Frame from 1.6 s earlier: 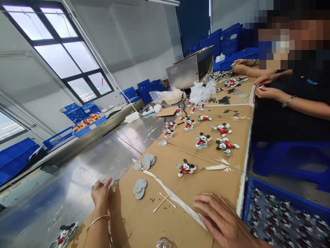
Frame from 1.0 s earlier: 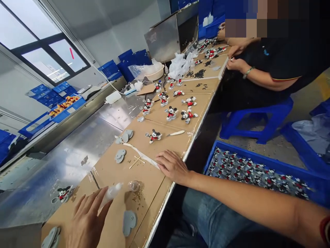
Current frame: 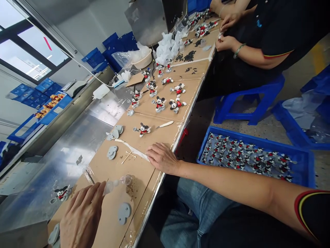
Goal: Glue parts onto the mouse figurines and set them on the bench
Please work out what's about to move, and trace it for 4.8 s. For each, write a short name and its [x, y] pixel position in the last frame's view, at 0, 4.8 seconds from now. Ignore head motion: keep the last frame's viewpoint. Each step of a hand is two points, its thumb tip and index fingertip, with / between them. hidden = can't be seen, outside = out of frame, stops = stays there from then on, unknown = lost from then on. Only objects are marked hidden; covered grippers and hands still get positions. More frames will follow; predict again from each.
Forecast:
small translucent glue bottle: [111, 186] [75, 163]
wooden cotton swab: [131, 154] [131, 144]
right hand: [149, 156]/[146, 156] [118, 144]/[121, 143]

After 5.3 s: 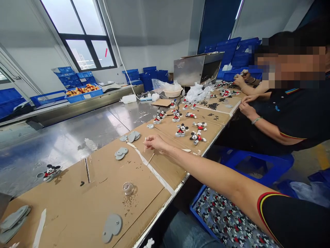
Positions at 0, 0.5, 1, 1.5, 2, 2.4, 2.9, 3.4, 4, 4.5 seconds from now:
red and black mouse figurine: hidden hidden [121, 247] [120, 243] outside outside outside [122, 243] [122, 237] [123, 238]
wooden cotton swab: [145, 146] [132, 181] [132, 179] [133, 188] [135, 212] [135, 215] [132, 207] [130, 179] [129, 181] [129, 207]
right hand: [141, 140]/[142, 141] [130, 180]/[133, 180] [132, 178]/[132, 180] [132, 183]/[137, 186] [133, 214]/[138, 207] [132, 219]/[138, 212] [130, 202]/[135, 202] [128, 179]/[131, 181] [126, 178]/[134, 182] [124, 211]/[133, 205]

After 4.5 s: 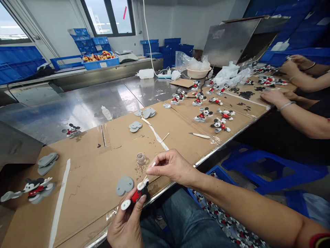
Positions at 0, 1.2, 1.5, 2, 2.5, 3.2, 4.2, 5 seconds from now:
wooden cotton swab: [148, 173] [146, 150] [145, 150] [135, 190] [133, 194] [143, 151] [136, 189] [137, 165]
left hand: [141, 193]/[130, 189] [141, 192]/[133, 190] [142, 193]/[130, 189] [143, 197]/[136, 190] [142, 198]/[136, 193] [141, 194]/[133, 190] [141, 197]/[133, 191] [143, 195]/[134, 188]
right hand: [143, 175]/[150, 172] [145, 148]/[147, 151] [144, 147]/[149, 151] [128, 194]/[139, 191] [129, 192]/[134, 196] [143, 147]/[147, 151] [134, 190]/[138, 192] [136, 162]/[141, 164]

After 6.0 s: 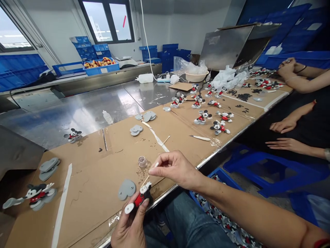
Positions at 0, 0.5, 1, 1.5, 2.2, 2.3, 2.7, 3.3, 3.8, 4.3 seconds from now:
red and black mouse figurine: [139, 199] [139, 201] [137, 206] [138, 205] [133, 203] stops
wooden cotton swab: [148, 176] [150, 182] [147, 163] [147, 154] [146, 176] [145, 178] [143, 180] [146, 155] [141, 176] [142, 182]
left hand: [144, 196]/[133, 193] [144, 198]/[134, 195] [143, 200]/[134, 198] [143, 201]/[138, 197] [138, 199]/[126, 199] stops
right hand: [145, 174]/[154, 173] [148, 182]/[153, 185] [147, 160]/[150, 164] [146, 154]/[150, 157] [143, 176]/[150, 174] [141, 181]/[149, 178] [139, 182]/[148, 179] [146, 153]/[149, 156] [141, 169]/[148, 170] [142, 178]/[147, 183]

